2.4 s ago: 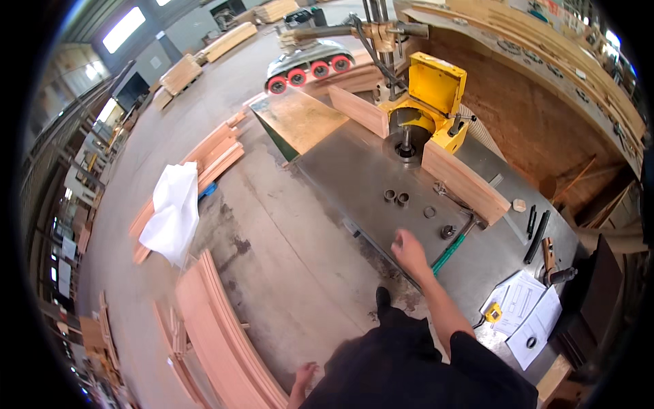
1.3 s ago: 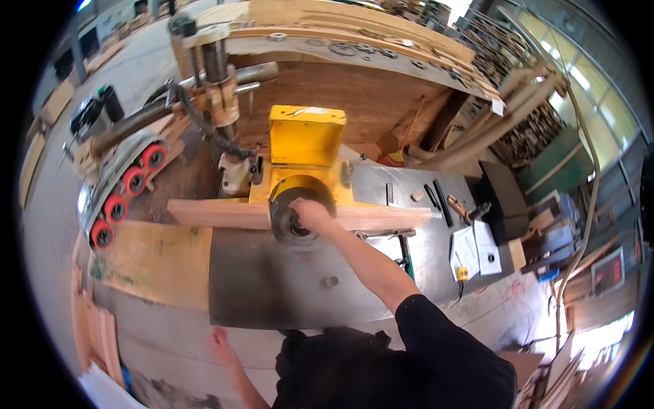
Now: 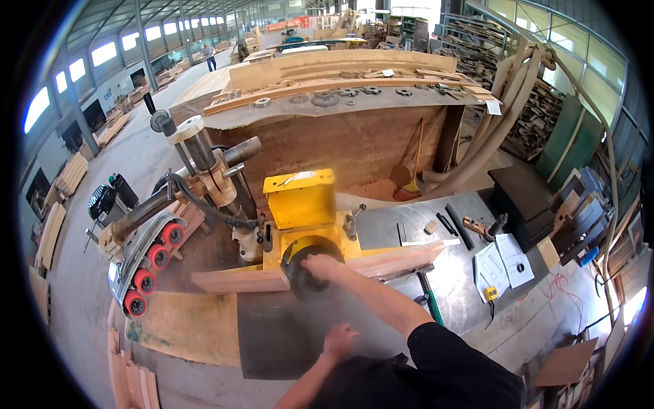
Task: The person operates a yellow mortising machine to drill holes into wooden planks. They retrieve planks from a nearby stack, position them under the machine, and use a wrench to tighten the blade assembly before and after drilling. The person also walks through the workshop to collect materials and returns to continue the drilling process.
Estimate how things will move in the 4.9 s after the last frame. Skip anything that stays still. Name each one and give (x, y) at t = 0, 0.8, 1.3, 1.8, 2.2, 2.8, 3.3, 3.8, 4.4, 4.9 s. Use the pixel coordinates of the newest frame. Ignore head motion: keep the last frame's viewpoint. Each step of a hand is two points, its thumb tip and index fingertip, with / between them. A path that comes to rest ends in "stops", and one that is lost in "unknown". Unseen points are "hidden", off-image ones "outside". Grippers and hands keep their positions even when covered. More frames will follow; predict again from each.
steel spacer sleeve: hidden (288, 332) (286, 331) hidden hidden hidden (310, 325) stops
left hand: (352, 338)/(356, 334) (297, 342)/(300, 334) (297, 342)/(299, 334) (297, 338)/(300, 331) (304, 344)/(306, 336) (250, 264)/(252, 262) (252, 270)/(255, 270) (248, 283)/(249, 284) (253, 274)/(253, 274) (253, 270)/(254, 271)
right hand: (315, 273)/(307, 266) (313, 276)/(307, 266) (314, 276)/(307, 267) (312, 272)/(310, 266) (333, 294)/(334, 276) (421, 290)/(424, 277) (466, 165)/(464, 157) (355, 105)/(354, 102) (343, 97)/(347, 89) (343, 95)/(351, 91)

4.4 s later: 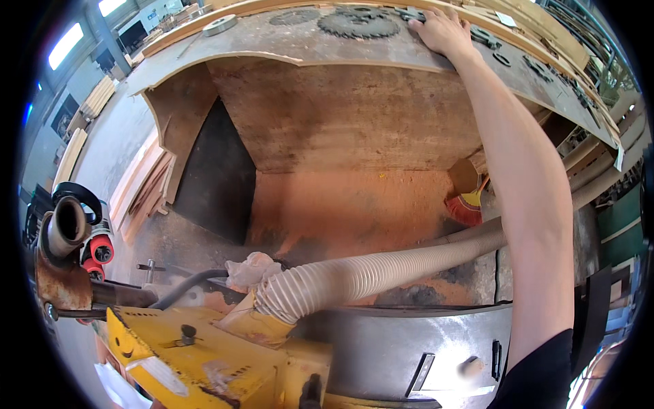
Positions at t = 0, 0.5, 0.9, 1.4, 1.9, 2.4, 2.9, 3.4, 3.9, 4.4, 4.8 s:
dark toothed circular cutter blade: hidden hidden hidden (421, 25) (488, 50) outside outside outside outside (160, 375) (179, 383)
grey winged cutter head: (419, 16) (425, 17) outside (358, 12) (358, 12) hidden hidden hidden hidden hidden hidden
left hand: (167, 359)/(169, 358) (166, 355)/(169, 355) (166, 353)/(169, 353) (165, 356)/(168, 357) (168, 356)/(172, 357) (176, 336)/(177, 337) (189, 386)/(191, 384) outside outside (156, 383)/(158, 382) (172, 392)/(174, 387)
right hand: (413, 26)/(427, 12) (414, 21)/(436, 19) (363, 5)/outside (418, 25)/(435, 26) (500, 29)/(479, 50) outside outside outside outside outside outside

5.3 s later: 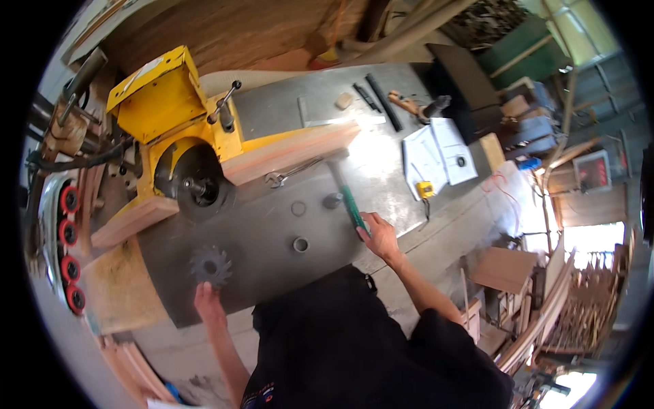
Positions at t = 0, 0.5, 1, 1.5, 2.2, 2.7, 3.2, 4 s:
dark toothed circular cutter blade: (211, 267) (251, 277) (256, 253) (254, 275) (206, 302) (200, 316) (197, 197) (199, 178)
steel spacer sleeve: (300, 244) (323, 231) (443, 164) stops
dark spacer collar: (461, 162) (461, 162) (461, 162) (455, 160) (195, 179) (196, 178) hidden hidden
left hand: (206, 283)/(206, 278) (246, 298)/(244, 295) (255, 277)/(253, 271) (259, 297)/(258, 297) (206, 319)/(205, 314) (203, 333)/(203, 327) (190, 216)/(192, 212) (192, 193)/(192, 193)
right hand: (360, 229)/(362, 214) (329, 246)/(323, 236) (445, 163)/(452, 157) (457, 156)/(454, 154) (209, 182)/(193, 175) (199, 185)/(200, 163) (318, 238)/(318, 229) (356, 158)/(359, 150)

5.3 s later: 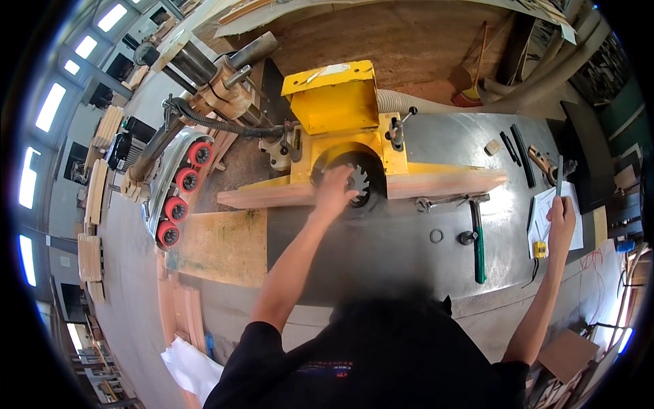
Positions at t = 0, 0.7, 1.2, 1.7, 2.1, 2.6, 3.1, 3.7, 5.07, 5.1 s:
steel try square: (559, 182) (417, 221) (323, 211) (310, 191) (306, 194) (295, 219) (303, 270) stops
steel spacer sleeve: (559, 229) (559, 229) (559, 229) (559, 229) (559, 229) (559, 229) (559, 229) (557, 229) (345, 182) (346, 182)
left hand: (355, 193)/(352, 170) (391, 281)/(393, 252) (336, 231)/(334, 229) (325, 203)/(324, 211) (323, 206)/(322, 212) (317, 225)/(322, 236) (299, 269)/(306, 272) (305, 294)/(312, 302) (308, 276)/(296, 265) (307, 276)/(296, 266)
right hand: (558, 197)/(554, 209) (411, 236)/(409, 243) (347, 263)/(353, 243) (433, 275)/(432, 271) (429, 271)/(428, 267) (428, 269)/(429, 265) (523, 252)/(530, 248) (551, 232)/(558, 230) (358, 187)/(346, 174) (357, 187)/(346, 174)

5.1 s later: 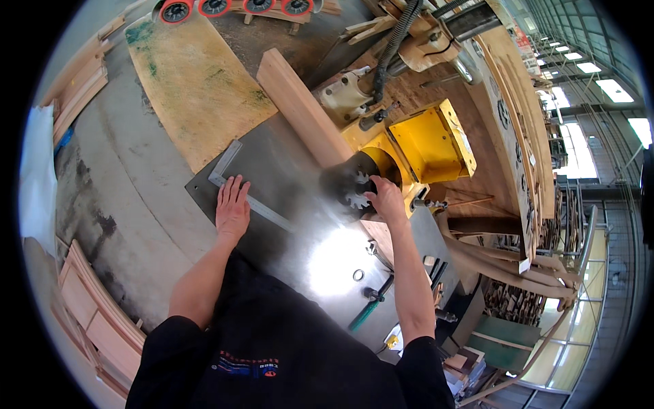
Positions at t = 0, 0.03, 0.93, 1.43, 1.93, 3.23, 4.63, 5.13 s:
thin metal washer ring: (358, 275) (358, 275) (359, 274) (375, 216) (367, 190) hidden hidden hidden
right hand: (369, 197)/(374, 180) (368, 196)/(373, 179) (357, 274)/(365, 266) (371, 214)/(381, 201) (367, 198)/(369, 181) (376, 198)/(376, 180) (369, 185)/(373, 184) (369, 186)/(373, 181)

